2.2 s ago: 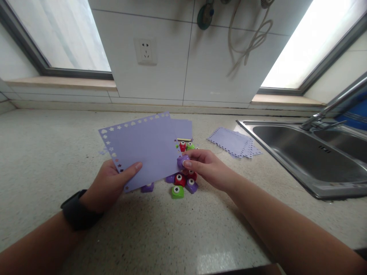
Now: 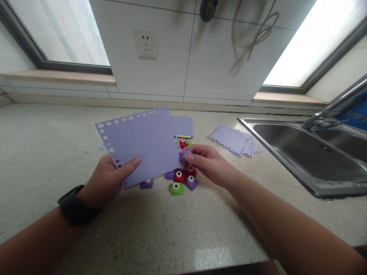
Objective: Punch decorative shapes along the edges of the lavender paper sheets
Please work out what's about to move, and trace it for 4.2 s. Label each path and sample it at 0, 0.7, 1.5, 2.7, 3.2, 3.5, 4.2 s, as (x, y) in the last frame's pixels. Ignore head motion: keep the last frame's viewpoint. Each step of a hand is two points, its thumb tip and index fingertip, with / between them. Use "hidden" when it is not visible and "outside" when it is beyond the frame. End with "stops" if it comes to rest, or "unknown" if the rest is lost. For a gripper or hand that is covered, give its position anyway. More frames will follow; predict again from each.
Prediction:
right hand: (184, 156)/(182, 159) (183, 156)/(181, 159) (183, 157)/(181, 160) (181, 159)/(180, 162) (181, 160)/(179, 162) (180, 161)/(178, 162) (180, 167)/(180, 163)

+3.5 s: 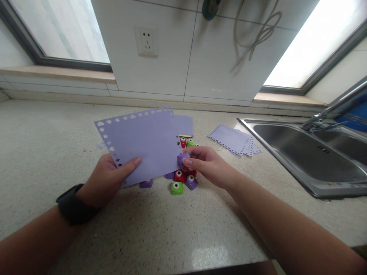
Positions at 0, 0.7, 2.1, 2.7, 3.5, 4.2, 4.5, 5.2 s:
lavender paper sheet with punched edges: (142, 144) (143, 145) (144, 147) (145, 148) (144, 142) (132, 129) stops
purple craft punch: (183, 160) (184, 162) (184, 167) (186, 170) (196, 148) (192, 159) (192, 161) (193, 162)
left hand: (144, 156)/(144, 153) (145, 158)/(146, 153) (147, 159)/(148, 152) (148, 159)/(150, 154) (143, 153)/(143, 150) (133, 142)/(137, 135) stops
right hand: (181, 161)/(179, 162) (180, 166)/(181, 162) (179, 174)/(182, 168) (180, 179)/(189, 169) (192, 144)/(192, 148) (189, 152)/(191, 155) (190, 153)/(191, 157) (196, 153)/(194, 155)

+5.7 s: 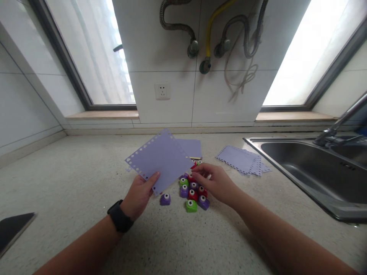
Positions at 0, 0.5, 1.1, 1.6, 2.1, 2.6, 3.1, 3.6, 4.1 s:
lavender paper sheet with punched edges: (161, 160) (164, 165) (173, 172) (178, 172) (181, 175) (180, 180) stops
left hand: (160, 170)/(161, 160) (165, 176)/(165, 167) (163, 180)/(162, 183) (158, 177)/(165, 185) (161, 181)/(169, 190) (167, 188)/(168, 196) stops
right hand: (193, 174)/(192, 176) (193, 172)/(192, 176) (200, 164)/(202, 173) (202, 162)/(204, 171) (204, 160)/(207, 170) (204, 162)/(206, 171) stops

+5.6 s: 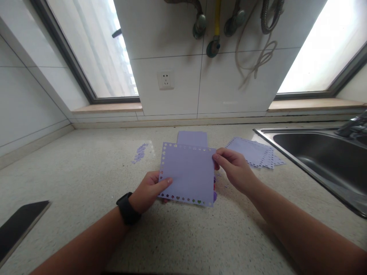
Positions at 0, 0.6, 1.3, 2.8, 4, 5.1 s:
lavender paper sheet with punched edges: (188, 173) (186, 173) (177, 176) (179, 181) stops
red craft punch: (215, 185) (215, 185) (215, 185) (218, 150) (221, 157) (219, 159)
left hand: (175, 179)/(173, 188) (174, 179)/(172, 188) (170, 174)/(171, 173) (170, 177)/(172, 176) stops
right hand: (212, 155)/(215, 164) (211, 155)/(215, 164) (210, 162)/(208, 165) (220, 150)/(217, 147) (217, 170)/(224, 153) (214, 174)/(217, 155)

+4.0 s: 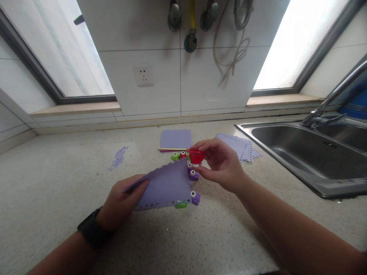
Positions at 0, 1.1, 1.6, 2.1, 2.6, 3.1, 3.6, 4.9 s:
lavender paper sheet with punched edges: (163, 186) (162, 186) (158, 188) (159, 189) (159, 192) stops
red craft punch: (196, 157) (194, 160) (188, 164) stops
left hand: (148, 183)/(152, 182) (146, 183)/(153, 179) (149, 183)/(148, 190) (150, 184)/(149, 190) (147, 187)/(149, 194) (148, 189)/(148, 197) (148, 190)/(147, 200) (149, 190)/(144, 204)
right hand: (194, 171)/(201, 153) (192, 175)/(194, 155) (185, 175)/(183, 159) (185, 172)/(184, 161) (188, 166)/(185, 163) stops

